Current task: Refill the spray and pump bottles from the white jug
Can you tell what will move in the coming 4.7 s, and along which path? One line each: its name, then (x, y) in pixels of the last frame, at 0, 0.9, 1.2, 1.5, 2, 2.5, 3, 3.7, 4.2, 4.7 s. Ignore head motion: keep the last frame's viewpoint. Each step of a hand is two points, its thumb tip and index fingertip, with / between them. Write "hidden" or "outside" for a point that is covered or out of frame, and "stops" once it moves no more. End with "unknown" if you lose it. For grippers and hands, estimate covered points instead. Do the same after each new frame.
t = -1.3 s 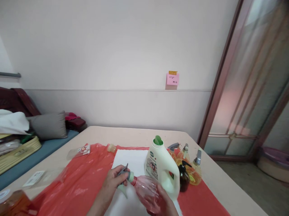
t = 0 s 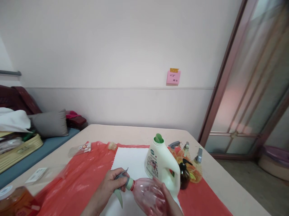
clear pink spray bottle with grey trigger head: (147, 194) (147, 196) (148, 194) (148, 191) (138, 188) (136, 189) (135, 188) (135, 187) stops
left hand: (128, 178)/(129, 180) (130, 194)/(130, 183) (127, 189)/(131, 171) (127, 179)/(127, 159) (126, 166)/(116, 153) (121, 167)/(121, 159) (123, 167)/(122, 160) (122, 165)/(123, 158) (122, 165)/(123, 158) (136, 172)/(130, 164)
right hand: (161, 180)/(147, 182) (161, 180)/(153, 190) (162, 180)/(153, 190) (164, 180)/(152, 186) (151, 188)/(146, 181) (149, 182)/(132, 193) (148, 181)/(133, 191) (149, 181)/(131, 194) (148, 181)/(130, 194) (148, 181)/(134, 187)

